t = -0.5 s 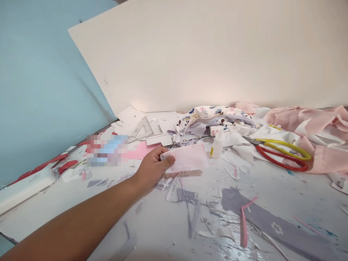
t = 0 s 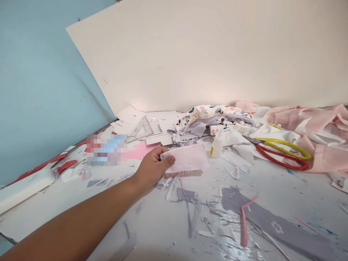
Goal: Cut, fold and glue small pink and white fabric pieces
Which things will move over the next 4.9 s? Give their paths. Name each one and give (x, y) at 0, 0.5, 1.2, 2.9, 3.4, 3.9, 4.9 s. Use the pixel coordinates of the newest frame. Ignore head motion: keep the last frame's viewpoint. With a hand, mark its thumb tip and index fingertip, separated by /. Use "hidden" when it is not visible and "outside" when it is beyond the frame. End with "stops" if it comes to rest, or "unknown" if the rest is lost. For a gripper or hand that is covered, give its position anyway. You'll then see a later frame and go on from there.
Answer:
small pink fabric piece with lilac floral back: (186, 158) (186, 159) (190, 161) (187, 155) (185, 154) (184, 151) (199, 172)
scissors with red and yellow handles: (266, 149) (266, 149) (266, 149) (297, 137) (347, 102) (278, 154) (254, 151)
left hand: (176, 155)/(170, 157) (174, 157)/(170, 158) (179, 161)/(174, 160) (177, 156)/(173, 153) (175, 156)/(171, 151) (173, 153)/(170, 148) (182, 166)/(177, 164)

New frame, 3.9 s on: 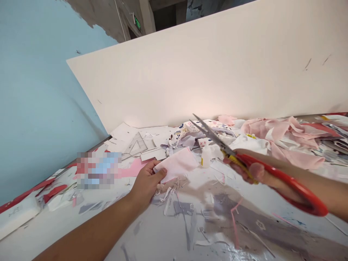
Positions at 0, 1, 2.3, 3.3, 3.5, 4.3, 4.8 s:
small pink fabric piece with lilac floral back: (177, 165) (191, 182) (190, 189) (187, 175) (186, 175) (176, 165) (174, 164)
scissors with red and yellow handles: (239, 161) (227, 160) (215, 167) (220, 168) (217, 167) (219, 167) (214, 179)
left hand: (167, 167)/(164, 163) (176, 178)/(171, 177) (174, 176)/(170, 183) (179, 181)/(172, 178) (178, 181)/(172, 175) (172, 174)/(167, 165) (167, 178)/(170, 176)
right hand: (240, 167)/(232, 178) (206, 170)/(213, 173) (206, 176)/(207, 172) (209, 176)/(213, 173) (205, 176)/(212, 176) (208, 171)/(212, 174) (212, 185)/(218, 177)

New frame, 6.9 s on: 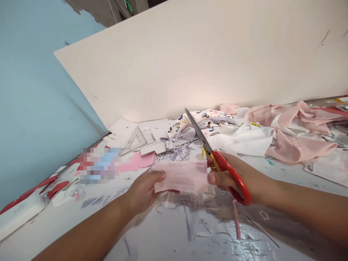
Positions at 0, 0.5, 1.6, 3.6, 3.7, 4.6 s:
small pink fabric piece with lilac floral back: (181, 176) (185, 176) (173, 160) (192, 198) (186, 195) (171, 158)
scissors with red and yellow handles: (219, 157) (217, 156) (221, 153) (236, 188) (241, 183) (221, 160)
left hand: (167, 175)/(175, 175) (174, 176)/(180, 175) (164, 176)/(172, 163) (164, 206)/(190, 186) (159, 201)/(184, 185) (165, 169)/(167, 158)

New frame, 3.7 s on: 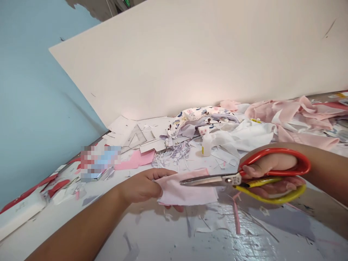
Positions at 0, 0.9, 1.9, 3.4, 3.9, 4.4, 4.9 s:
small pink fabric piece with lilac floral back: (186, 191) (171, 156) (169, 152) (161, 145) (160, 144) stops
scissors with red and yellow handles: (242, 180) (221, 157) (214, 158) (212, 163) stops
left hand: (159, 199)/(184, 182) (165, 166)/(167, 156) (162, 161)/(162, 151) (155, 156)/(150, 146) (152, 155)/(149, 146) stops
right hand: (240, 172)/(267, 180) (227, 162)/(223, 171) (215, 164)/(215, 171) (204, 163)/(216, 172) (205, 165)/(216, 173) (200, 166)/(216, 172) (199, 168)/(211, 171)

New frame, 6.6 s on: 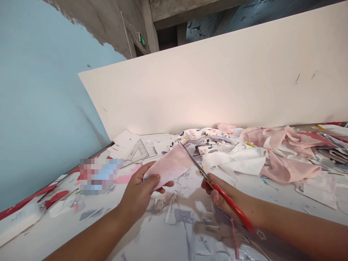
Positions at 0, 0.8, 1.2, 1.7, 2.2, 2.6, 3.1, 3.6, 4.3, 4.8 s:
small pink fabric piece with lilac floral back: (169, 167) (169, 168) (169, 168) (169, 166) (170, 167) (170, 169) (172, 170) (176, 173) (178, 176) (177, 176)
left hand: (161, 174)/(161, 164) (161, 174)/(161, 165) (162, 176)/(162, 166) (162, 175)/(161, 165) (162, 175)/(162, 165) (162, 175)/(162, 166) (165, 177)/(164, 169) (168, 181)/(168, 171) (170, 182)/(169, 167) (168, 180)/(171, 169)
right hand: (210, 187)/(208, 194) (208, 187)/(211, 196) (203, 188)/(214, 196) (199, 187)/(214, 194) (199, 187)/(213, 193) (201, 193)/(213, 195) (215, 192)/(207, 195) (213, 192)/(209, 195) (209, 189)/(214, 197) (207, 183)/(219, 193)

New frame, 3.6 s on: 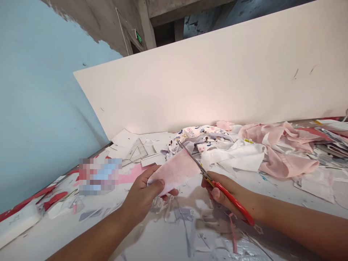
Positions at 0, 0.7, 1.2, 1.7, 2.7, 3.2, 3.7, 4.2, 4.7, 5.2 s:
small pink fabric piece with lilac floral back: (175, 171) (176, 174) (175, 174) hidden (199, 181) (220, 200) (236, 192) (223, 205) (204, 185) (206, 189)
scissors with red and yellow handles: (212, 183) (213, 182) (212, 178) (210, 184) (234, 161) (240, 162) (258, 154) (246, 161) (237, 168) (240, 171)
right hand: (211, 190)/(207, 193) (207, 186)/(213, 194) (205, 181)/(217, 190) (201, 192)/(213, 196) (218, 173)/(225, 179) (229, 175)/(243, 181) (234, 173)/(251, 175) (235, 185)/(250, 181) (233, 195)/(234, 182) (225, 190)/(237, 185)

